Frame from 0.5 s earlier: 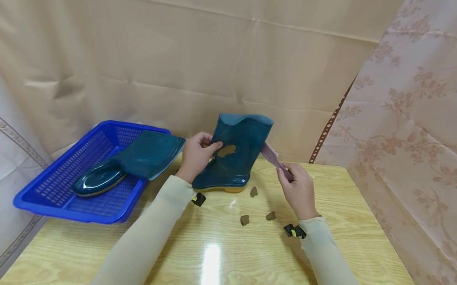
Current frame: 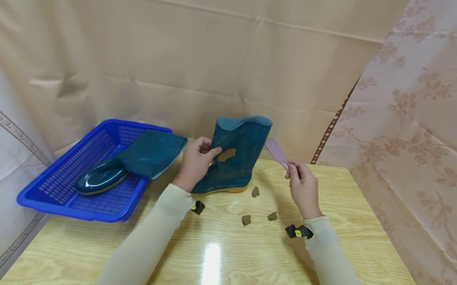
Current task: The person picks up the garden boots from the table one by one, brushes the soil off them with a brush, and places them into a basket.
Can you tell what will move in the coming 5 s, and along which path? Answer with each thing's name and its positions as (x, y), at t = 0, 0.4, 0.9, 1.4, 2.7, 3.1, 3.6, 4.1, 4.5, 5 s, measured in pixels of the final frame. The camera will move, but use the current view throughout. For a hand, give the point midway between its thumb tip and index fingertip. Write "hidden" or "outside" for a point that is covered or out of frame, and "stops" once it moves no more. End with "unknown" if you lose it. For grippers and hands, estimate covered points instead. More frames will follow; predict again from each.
teal rubber garden boot: (234, 158) (234, 161) (230, 162) (230, 162) (231, 166) stops
pink cleaning brush: (281, 158) (289, 153) (287, 159) (268, 163) (246, 162) (244, 163) (241, 165) (243, 166) (247, 164) (240, 170)
right hand: (288, 163) (288, 163) (288, 166) (275, 168) (255, 168) (253, 170) (251, 172) (251, 172) (254, 171) (248, 177)

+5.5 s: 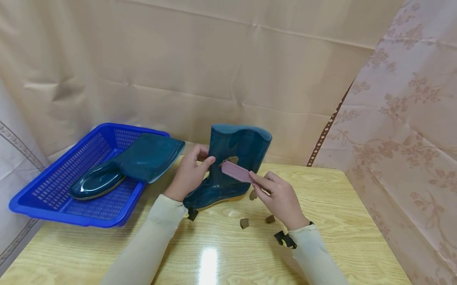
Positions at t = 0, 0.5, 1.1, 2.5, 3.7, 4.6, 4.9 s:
pink cleaning brush: (243, 175) (236, 171) (244, 174) (238, 175) (244, 168) (246, 166) (248, 167)

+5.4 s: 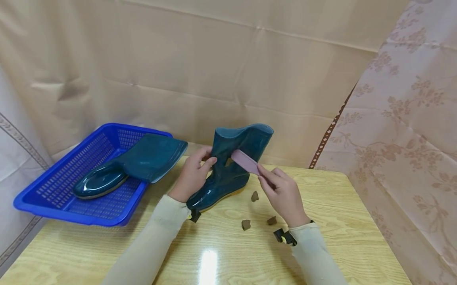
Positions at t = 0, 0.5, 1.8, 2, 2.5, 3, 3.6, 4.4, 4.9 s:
pink cleaning brush: (251, 165) (254, 165) (243, 174) (248, 173) (251, 173) (251, 167) (258, 174) (251, 170) (246, 171)
right hand: (259, 172) (261, 172) (252, 181) (256, 180) (258, 179) (259, 175) (266, 179) (260, 177) (257, 177)

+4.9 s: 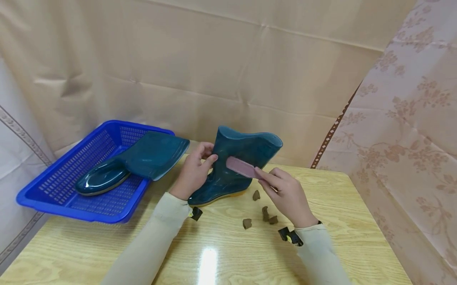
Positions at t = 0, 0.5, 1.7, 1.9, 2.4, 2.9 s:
pink cleaning brush: (248, 170) (258, 174) (282, 185) (287, 186) (300, 182) hidden
right hand: (259, 177) (265, 178) (293, 194) (298, 195) (309, 193) unknown

